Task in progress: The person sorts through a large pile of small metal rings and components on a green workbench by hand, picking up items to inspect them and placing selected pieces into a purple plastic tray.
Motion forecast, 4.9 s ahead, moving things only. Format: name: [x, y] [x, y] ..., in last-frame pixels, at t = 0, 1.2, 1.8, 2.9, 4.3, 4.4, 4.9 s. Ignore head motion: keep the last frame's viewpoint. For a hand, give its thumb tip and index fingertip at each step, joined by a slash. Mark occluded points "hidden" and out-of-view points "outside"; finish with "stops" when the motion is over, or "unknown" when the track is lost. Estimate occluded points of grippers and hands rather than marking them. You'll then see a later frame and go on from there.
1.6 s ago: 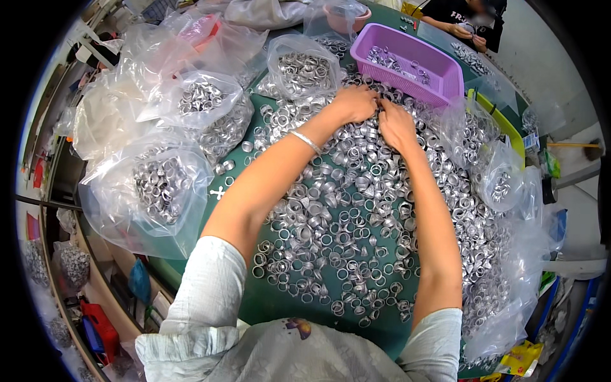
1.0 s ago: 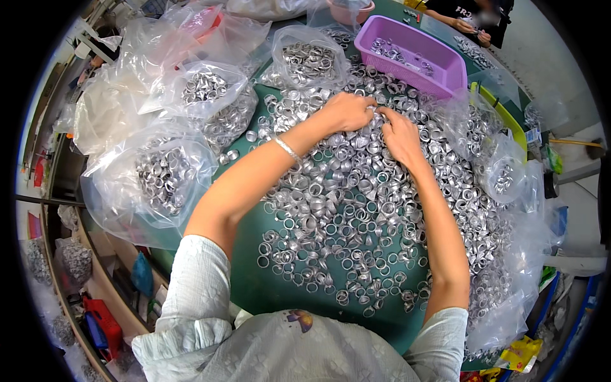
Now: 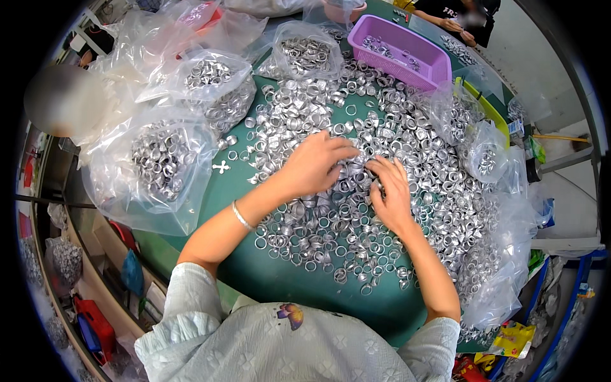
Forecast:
small metal bead: hidden hidden [367, 185] [394, 219] [395, 237] [394, 237] [407, 205]
left hand: [337, 168]/[360, 152] [334, 223]/[348, 214] [360, 197]/[363, 179] [377, 233]/[390, 224] [382, 239]/[393, 226] [384, 239]/[394, 225] [380, 217]/[385, 205]
right hand: [378, 184]/[370, 168] [367, 172]/[358, 161] [391, 184]/[378, 173] [397, 220]/[394, 204] [392, 243]/[401, 235] [392, 243]/[400, 235] [410, 208]/[412, 204]

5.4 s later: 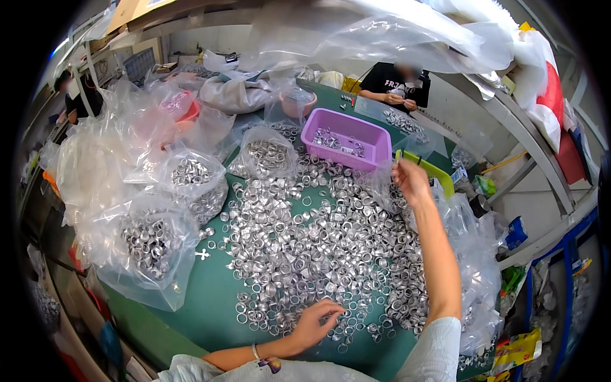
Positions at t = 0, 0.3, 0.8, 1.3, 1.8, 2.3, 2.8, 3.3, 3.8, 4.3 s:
small metal bead: [395, 162] [400, 150] [399, 148] [396, 151] [399, 154] [396, 153] [394, 146] [392, 137] [393, 134] hidden
left hand: [339, 316]/[344, 310] [335, 323]/[343, 317] [334, 329]/[343, 321] [333, 326]/[343, 320] [332, 327]/[342, 321] [334, 328]/[342, 321] [333, 331]/[343, 323] stops
right hand: [401, 160]/[396, 160] [406, 148]/[402, 147] [404, 143]/[402, 143] [402, 147]/[400, 149] [407, 152]/[401, 152] [405, 150]/[399, 150] [397, 142]/[394, 144] [394, 135]/[394, 135] [393, 131]/[392, 132] [402, 129]/[402, 132]

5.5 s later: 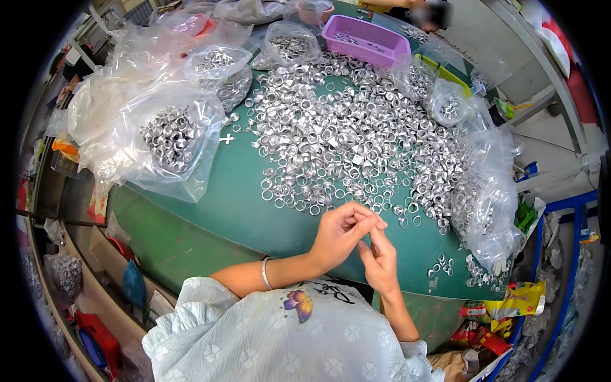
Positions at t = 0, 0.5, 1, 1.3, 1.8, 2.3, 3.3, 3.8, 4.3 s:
left hand: [367, 218]/[373, 219] [369, 235]/[370, 225] [369, 230]/[375, 218] [367, 244]/[378, 237] [376, 248]/[386, 237] [356, 227]/[361, 221] [360, 215]/[361, 208] [363, 221]/[368, 214] [344, 156]/[339, 150]
right hand: [357, 246]/[357, 217] [364, 242]/[370, 211] [355, 243]/[376, 217] [353, 254]/[375, 235] [366, 281]/[384, 246] [357, 255]/[363, 224] [372, 256]/[375, 218] [389, 244]/[364, 216] [373, 183]/[372, 173]

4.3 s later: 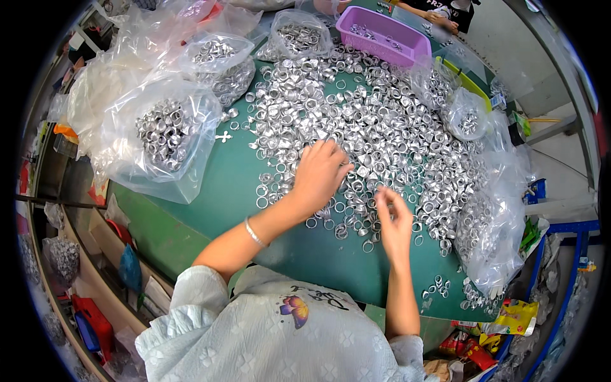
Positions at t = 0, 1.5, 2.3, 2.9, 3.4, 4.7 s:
handful of silver rings: hidden [343, 160] [333, 186] [332, 157] [331, 133] [327, 233]
few silver rings: hidden [400, 169] [376, 154] [398, 184] [378, 174] [345, 195]
left hand: [349, 168]/[344, 160] [348, 146]/[357, 151] [338, 167]/[352, 179] [321, 155]/[335, 145] [338, 146]/[344, 131] [324, 210]/[341, 216]
right hand: [378, 200]/[378, 188] [398, 168]/[397, 171] [362, 149]/[372, 143] [400, 163]/[390, 165] [370, 177]/[372, 177] [346, 196]/[343, 186]

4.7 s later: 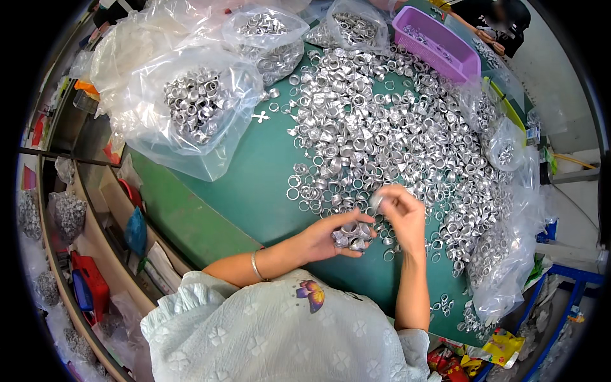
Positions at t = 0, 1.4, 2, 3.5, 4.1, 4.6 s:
handful of silver rings: hidden hidden [338, 179] [340, 133] [331, 159] [322, 185]
few silver rings: hidden [362, 160] [408, 182] [386, 141] [380, 185] [392, 178]
left hand: [354, 212]/[369, 221] [335, 162]/[341, 145] [343, 182]/[348, 168] [351, 140]/[341, 134] [360, 185]/[357, 178] [333, 163]/[339, 172]
right hand: [378, 202]/[377, 192] [363, 166]/[374, 160] [413, 167]/[402, 173] [374, 138]/[376, 137] [377, 167]/[377, 165] [389, 160]/[386, 153]

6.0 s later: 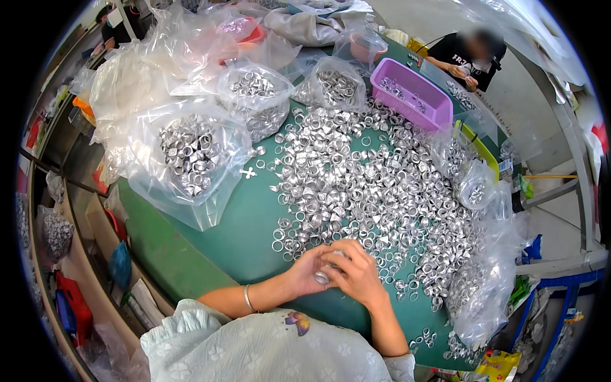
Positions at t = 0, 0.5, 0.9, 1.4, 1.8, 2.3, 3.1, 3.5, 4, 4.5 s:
handful of silver rings: [327, 270] [317, 267] [227, 178] [186, 146] hidden hidden hidden hidden hidden hidden
silver triangular ring: hidden hidden hidden hidden hidden hidden hidden hidden [323, 230] [320, 248]
chunky silver rings: hidden hidden hidden hidden hidden hidden hidden hidden [357, 230] [374, 244]
left hand: [329, 246]/[341, 251] [325, 241]/[336, 246] [224, 165]/[230, 162] [192, 147]/[180, 138] [266, 194]/[272, 184] [361, 336]/[370, 341] [346, 278]/[358, 275] [315, 232]/[323, 217] [316, 230]/[324, 218] [319, 244]/[332, 234]
right hand: [327, 267]/[329, 257] [316, 280]/[317, 265] [330, 264]/[330, 256] [336, 253]/[339, 241] [327, 246]/[339, 224] [301, 287]/[273, 282] [381, 256]/[343, 266] [337, 220]/[345, 205] [362, 236]/[361, 214] [377, 249]/[376, 228]

